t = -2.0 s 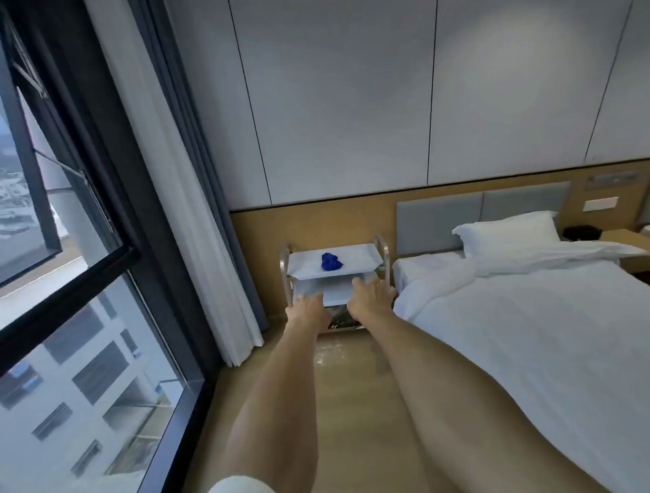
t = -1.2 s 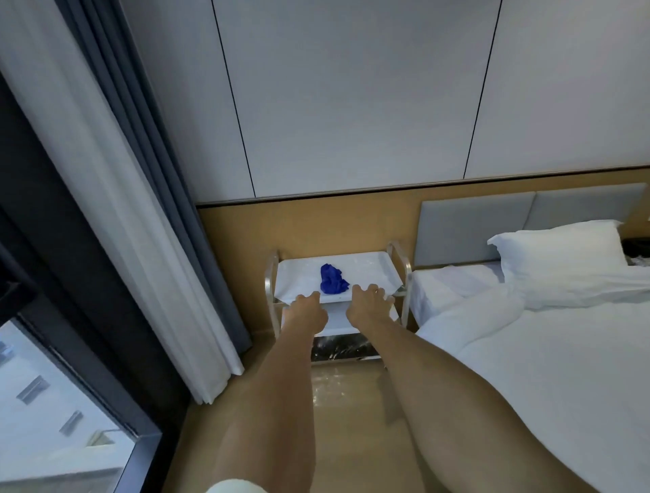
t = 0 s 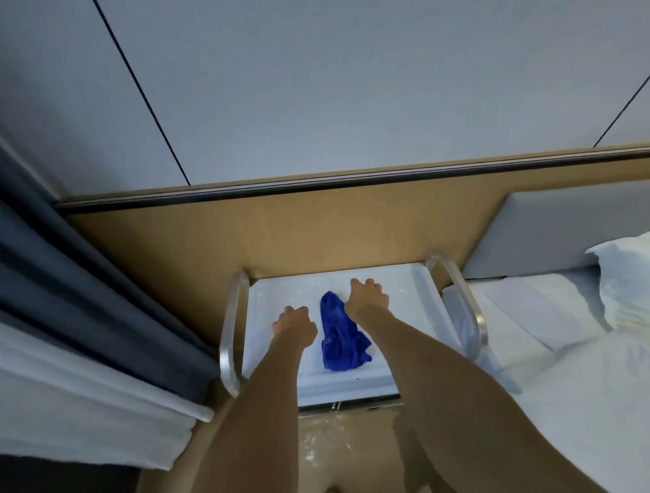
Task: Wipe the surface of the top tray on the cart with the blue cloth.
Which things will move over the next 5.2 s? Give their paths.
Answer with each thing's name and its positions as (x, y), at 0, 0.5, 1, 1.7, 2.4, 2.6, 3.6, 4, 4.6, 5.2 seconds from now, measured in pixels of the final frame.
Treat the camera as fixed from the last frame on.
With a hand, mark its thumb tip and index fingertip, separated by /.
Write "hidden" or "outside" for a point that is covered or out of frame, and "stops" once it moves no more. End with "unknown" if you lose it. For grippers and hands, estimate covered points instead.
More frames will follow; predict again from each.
blue cloth: (341, 335) (341, 335) (332, 329) (263, 354) (267, 346) (265, 368) (270, 372) (269, 362) (294, 291) (273, 290)
left hand: (310, 319)/(304, 308) (297, 315)/(295, 305) (242, 319)/(248, 300) (238, 289)/(229, 271) (236, 290)/(229, 271) (236, 283)/(230, 270) stops
right hand: (353, 300)/(355, 290) (333, 324)/(340, 306) (315, 343)/(326, 324) (238, 369)/(243, 354) (242, 356)/(244, 344) (246, 377)/(247, 362) (237, 393)/(242, 352) (237, 369)/(242, 352) (290, 292)/(297, 284) (266, 297)/(269, 286)

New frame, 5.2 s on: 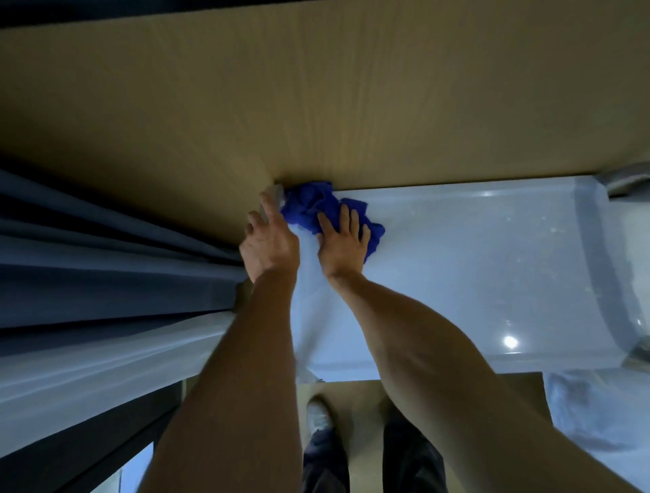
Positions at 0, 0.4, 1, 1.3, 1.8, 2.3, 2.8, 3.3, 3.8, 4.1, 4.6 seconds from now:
blue cloth: (330, 213) (439, 209) (429, 211) (448, 285) (446, 216) (470, 280) (494, 221) (530, 271) (533, 212) (553, 319) (566, 196)
left hand: (279, 224)/(262, 194) (285, 230)/(280, 196) (412, 273)/(359, 230) (391, 266)/(358, 229) (414, 271)/(361, 231) (411, 271)/(361, 233) (410, 272)/(358, 230) (469, 248)/(442, 215) (474, 243)/(440, 215) (499, 240)/(444, 214) (499, 238)/(437, 214)
right hand: (325, 234)/(326, 213) (430, 224)/(443, 204) (434, 232)/(435, 213) (442, 315)/(446, 290) (450, 243)/(452, 221) (477, 304)/(476, 280) (495, 249)/(501, 226) (523, 290)/(530, 266) (533, 233)/(536, 211) (555, 348)/(557, 321) (555, 199)/(570, 184)

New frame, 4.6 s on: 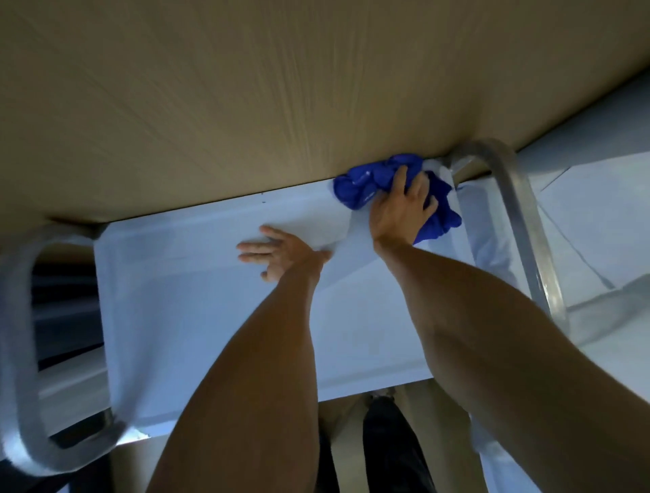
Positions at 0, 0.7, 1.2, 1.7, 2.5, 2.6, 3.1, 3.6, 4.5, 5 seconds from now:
blue cloth: (400, 189) (386, 193) (276, 216) (277, 222) (400, 269) (405, 246) (433, 206) (447, 245) (372, 320) (472, 295)
left hand: (332, 247)/(260, 229) (330, 254)/(266, 231) (214, 307)/(138, 291) (216, 303)/(141, 291) (361, 264)/(313, 212) (354, 249)/(313, 212) (350, 250)/(312, 204) (353, 250)/(311, 204) (341, 248)/(311, 205) (360, 251)/(318, 204)
right hand: (387, 194)/(405, 175) (382, 195)/(392, 179) (260, 229)/(272, 208) (281, 240)/(289, 216) (390, 290)/(412, 269) (403, 260)/(423, 242) (431, 217)/(447, 205) (436, 262)/(459, 249) (352, 348)/(368, 322) (460, 321)/(486, 315)

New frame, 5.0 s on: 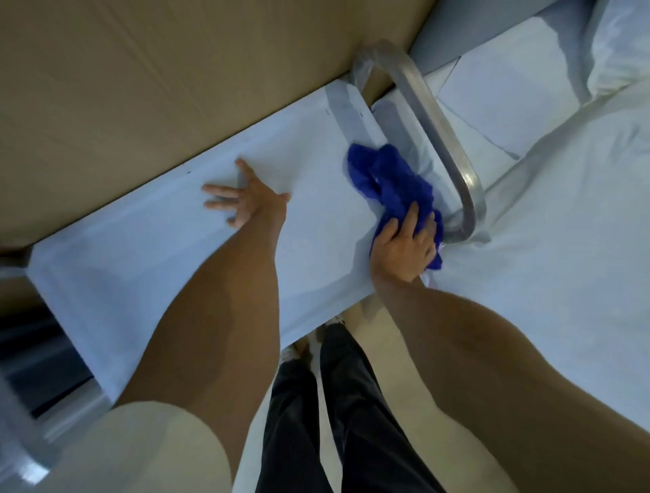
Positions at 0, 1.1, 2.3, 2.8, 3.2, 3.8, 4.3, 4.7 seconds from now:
blue cloth: (399, 196) (269, 185) (166, 272) (144, 392) (248, 328) (170, 387) (187, 394) (226, 382)
left hand: (291, 191)/(235, 159) (168, 260)/(103, 250) (12, 359)/outside (9, 361)/outside (44, 422)/outside (65, 420)/outside (84, 444)/(51, 436) (130, 444)/(65, 481)
right hand: (395, 222)/(416, 209) (279, 200)/(286, 176) (166, 318)/(162, 284) (162, 440)/(124, 417) (264, 372)/(258, 337) (167, 435)/(147, 416) (170, 437)/(154, 413) (240, 385)/(229, 369)

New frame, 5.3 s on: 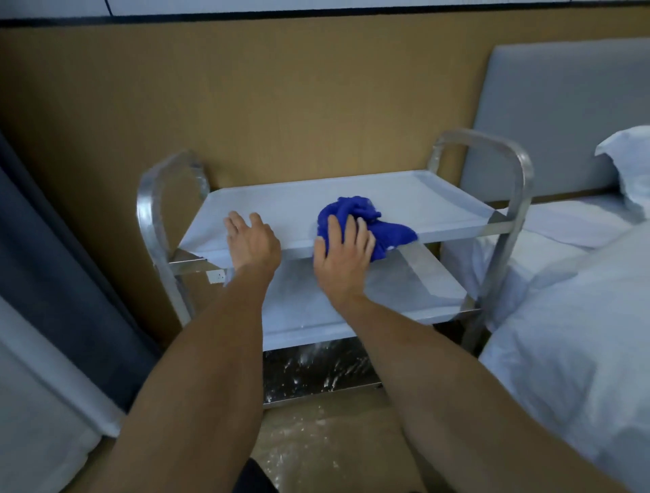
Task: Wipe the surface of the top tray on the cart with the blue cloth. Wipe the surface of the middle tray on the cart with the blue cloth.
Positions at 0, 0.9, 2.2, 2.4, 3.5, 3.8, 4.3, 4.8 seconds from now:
blue cloth: (360, 226) (455, 211) (336, 227) (246, 236) (431, 206) (478, 197) (400, 226) (323, 329)
left hand: (261, 228)/(249, 220) (315, 216)/(309, 214) (161, 237)/(148, 232) (146, 231)/(162, 237) (313, 227)/(298, 198) (331, 224)/(316, 199) (302, 247)/(299, 239) (325, 295)/(316, 318)
right hand: (327, 238)/(338, 223) (424, 209)/(423, 214) (310, 244)/(328, 216) (211, 266)/(228, 227) (433, 216)/(459, 208) (475, 207)/(504, 207) (362, 241)/(387, 230) (332, 309)/(330, 315)

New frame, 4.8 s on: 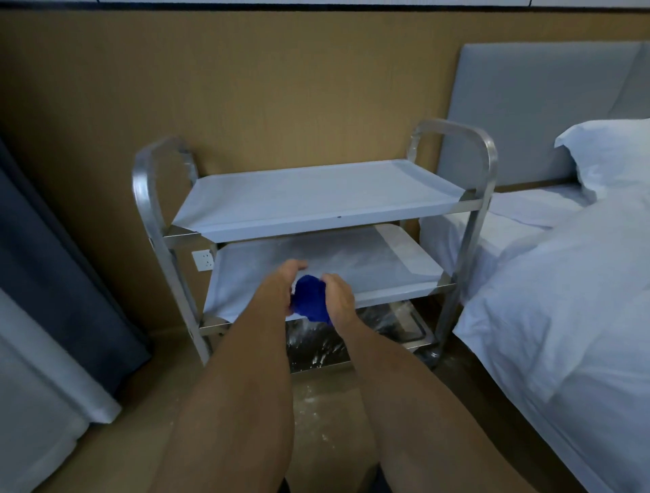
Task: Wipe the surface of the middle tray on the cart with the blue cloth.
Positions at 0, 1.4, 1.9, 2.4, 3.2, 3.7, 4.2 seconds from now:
blue cloth: (311, 298) (323, 287) (318, 287) (317, 290) (238, 306) (265, 304) (304, 295)
left hand: (312, 266)/(304, 289) (212, 292)/(207, 294) (191, 265)/(162, 268) (177, 251)/(174, 259) (177, 256)/(174, 260) stops
right hand: (318, 279)/(316, 284) (319, 271)/(328, 280) (302, 281)/(329, 262) (306, 281)/(324, 268) (197, 325)/(205, 284) (240, 317)/(259, 287) (282, 291)/(299, 276)

